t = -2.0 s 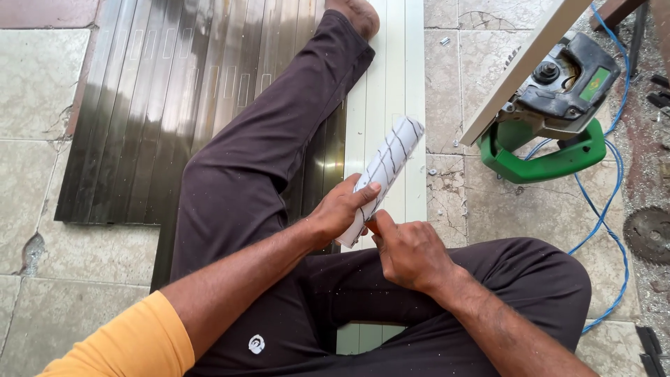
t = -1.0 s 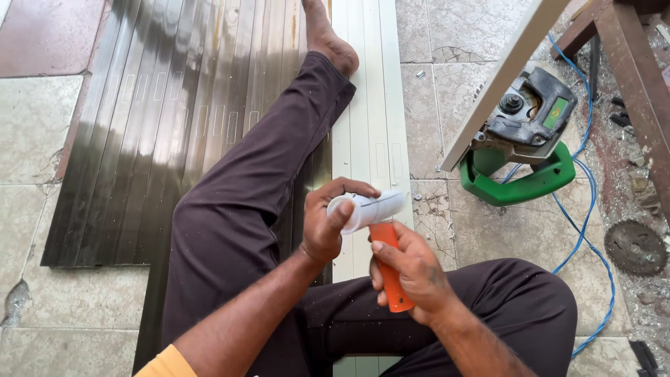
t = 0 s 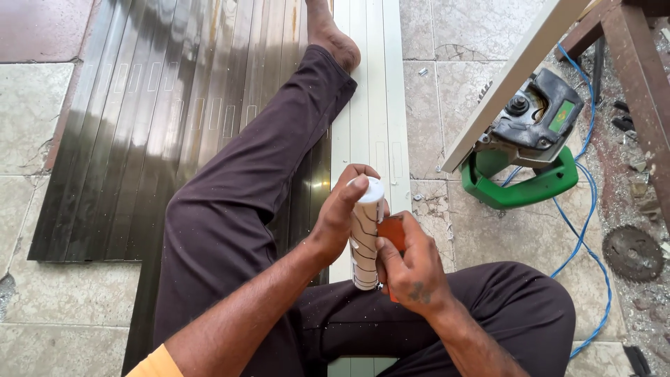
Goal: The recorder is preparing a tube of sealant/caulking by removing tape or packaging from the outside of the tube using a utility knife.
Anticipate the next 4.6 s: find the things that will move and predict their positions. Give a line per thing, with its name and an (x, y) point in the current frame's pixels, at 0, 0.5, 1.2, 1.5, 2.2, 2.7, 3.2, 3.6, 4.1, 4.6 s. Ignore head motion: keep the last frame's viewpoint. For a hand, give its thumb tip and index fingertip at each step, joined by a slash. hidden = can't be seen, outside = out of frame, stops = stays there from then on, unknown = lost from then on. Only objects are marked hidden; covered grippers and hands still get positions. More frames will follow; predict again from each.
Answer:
white sealant tube with black lines: (366, 232) (361, 257) (334, 276) (314, 289) (304, 279) (325, 260) (315, 192) (340, 187) (357, 191) (368, 196)
orange utility knife: (392, 249) (402, 250) (393, 244) (378, 252) (372, 258) (400, 269) (383, 277) (374, 260) (374, 259) (369, 257)
left hand: (363, 177)/(379, 182) (367, 182)/(380, 199) (381, 192)/(382, 226) (371, 209)/(367, 242) (355, 229)/(356, 235) (355, 242)/(366, 199) (351, 239)/(361, 213) (342, 223)/(363, 227) (353, 210)/(363, 227) (359, 211)/(364, 232)
right hand: (379, 237)/(379, 238) (387, 238)/(386, 238) (385, 250)/(393, 246) (374, 262)/(380, 249) (367, 268)/(371, 251) (383, 250)/(375, 244) (366, 257)/(363, 255) (365, 264)/(365, 260) (365, 266)/(373, 265) (366, 269)/(371, 261)

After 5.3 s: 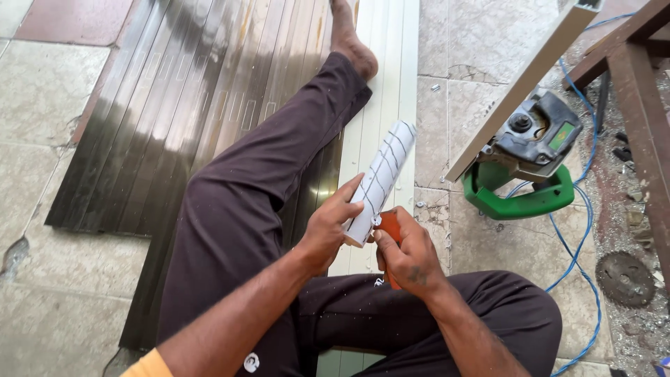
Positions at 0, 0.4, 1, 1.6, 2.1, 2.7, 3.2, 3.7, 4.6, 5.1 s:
white sealant tube with black lines: (380, 183) (373, 203) (365, 212) (368, 239) (365, 228) (365, 235) (360, 249) (369, 249) (369, 250) (356, 254)
orange utility knife: (389, 241) (391, 256) (386, 254) (418, 226) (393, 258) (392, 249) (401, 237) (409, 226) (429, 237) (395, 230)
left hand: (359, 204)/(366, 180) (365, 214)/(372, 183) (358, 195)/(374, 201) (345, 168)/(363, 190) (356, 182)/(372, 192) (367, 187)/(376, 202) (369, 179)/(383, 201) (367, 179)/(386, 201) (371, 182)/(389, 199) (375, 181)/(388, 201)
right hand: (378, 232)/(380, 233) (381, 230)/(372, 222) (373, 237)/(371, 235) (407, 225)/(412, 221) (383, 227)/(370, 233) (383, 231)/(382, 236) (385, 229)/(385, 224) (402, 224)/(396, 216) (408, 211)/(413, 207) (404, 237)/(394, 219)

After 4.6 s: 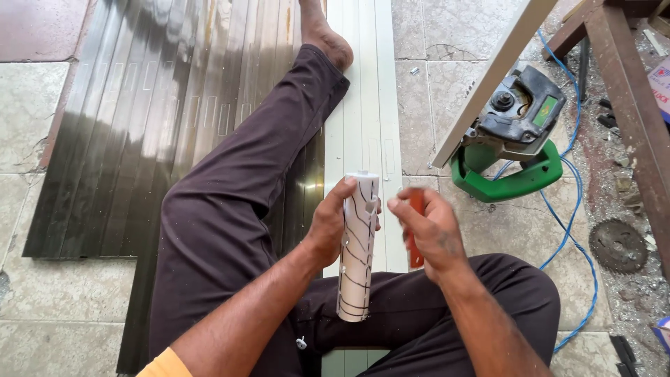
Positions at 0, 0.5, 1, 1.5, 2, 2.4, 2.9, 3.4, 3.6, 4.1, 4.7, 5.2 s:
white sealant tube with black lines: (357, 247) (345, 253) (335, 259) (337, 260) (353, 254) (358, 242) (360, 183) (355, 180) (353, 176) (379, 155) (370, 162) (348, 166)
orange utility knife: (416, 227) (380, 225) (374, 238) (376, 238) (391, 246) (413, 235) (430, 221) (426, 228) (429, 227) (447, 226) (437, 227) (390, 244)
left hand: (351, 179)/(373, 193) (356, 176)/(371, 196) (363, 187)/(373, 210) (364, 189)/(366, 207) (349, 179)/(371, 200) (332, 172)/(367, 177) (367, 167)/(338, 121) (349, 125)/(310, 106) (343, 112)/(306, 95) (389, 181)/(364, 131) (378, 179)/(373, 160) (351, 167)/(353, 156)
right hand: (393, 204)/(397, 198) (390, 232)/(378, 214) (390, 244)/(373, 226) (379, 245)/(373, 230) (388, 227)/(374, 224) (395, 233)/(397, 208) (409, 224)/(415, 211) (403, 231)/(403, 210) (406, 240)/(404, 212) (443, 215)/(426, 211) (434, 214)/(410, 212) (387, 252)/(378, 228)

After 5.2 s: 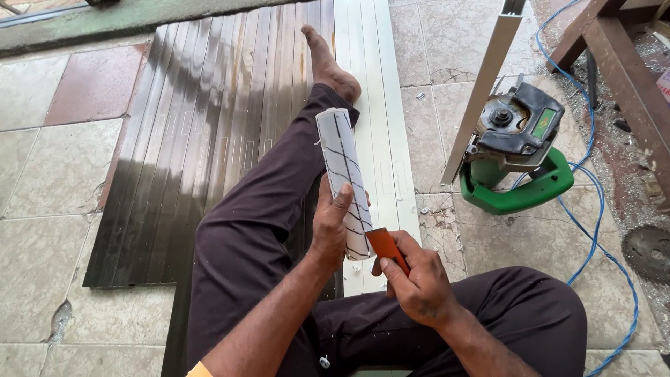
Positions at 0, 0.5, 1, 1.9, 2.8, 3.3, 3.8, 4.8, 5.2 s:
white sealant tube with black lines: (344, 183) (347, 183) (352, 191) (370, 228) (366, 216) (375, 239) (366, 258) (358, 290) (323, 299)
orange utility knife: (388, 252) (389, 264) (384, 252) hidden (400, 262) (396, 241) (393, 240) (392, 247) (380, 258)
left hand: (346, 183)/(351, 174) (347, 190)/(346, 170) (355, 198)/(361, 185) (370, 214)/(370, 227) (364, 208)/(381, 207) (365, 199)/(381, 216) (362, 190)/(379, 211) (357, 218)/(367, 230) (360, 234)/(366, 255)
right hand: (385, 260)/(377, 239) (383, 256)/(375, 238) (380, 260)/(378, 253) (386, 274)/(369, 261) (387, 242)/(377, 238) (389, 250)/(389, 245) (389, 249)/(392, 235) (392, 257)/(392, 239) (388, 269)/(379, 253)

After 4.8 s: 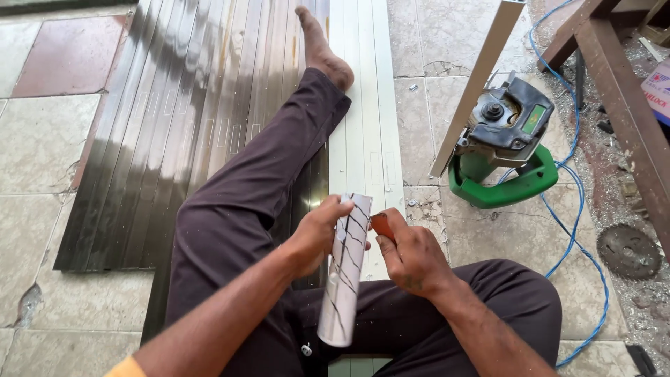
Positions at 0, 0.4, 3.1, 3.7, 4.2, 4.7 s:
white sealant tube with black lines: (344, 269) (309, 277) hidden hidden hidden hidden
orange utility knife: (382, 227) (369, 239) hidden hidden hidden hidden
left hand: (347, 197)/(357, 210) (349, 213)/(355, 234) unknown
right hand: (381, 238)/(382, 220) (376, 249)/(368, 234) outside outside outside outside

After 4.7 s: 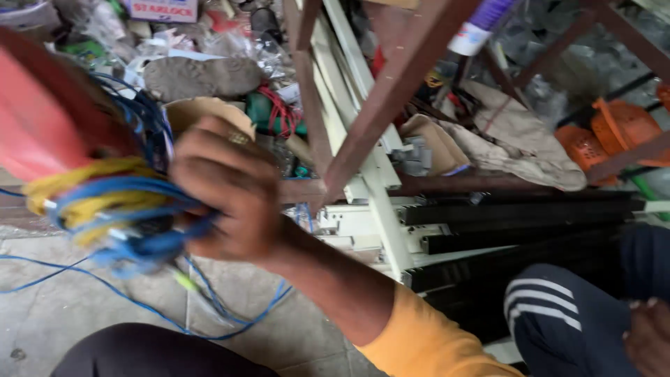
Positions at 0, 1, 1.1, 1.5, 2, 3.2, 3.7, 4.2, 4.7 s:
red power drill wrapped in blue and yellow cord: (79, 157) (469, 123) (475, 111) (583, 91) hidden hidden hidden hidden hidden
left hand: (226, 217)/(233, 212) (439, 131)/(460, 135) (499, 126)/(510, 126) (478, 100)/(490, 98) (389, 168)/(400, 160) outside unknown
right hand: (151, 217)/(185, 179) (478, 52)/(449, 80) (473, 61)/(449, 84) (572, 89)/(562, 85) (266, 221)/(267, 181) unknown

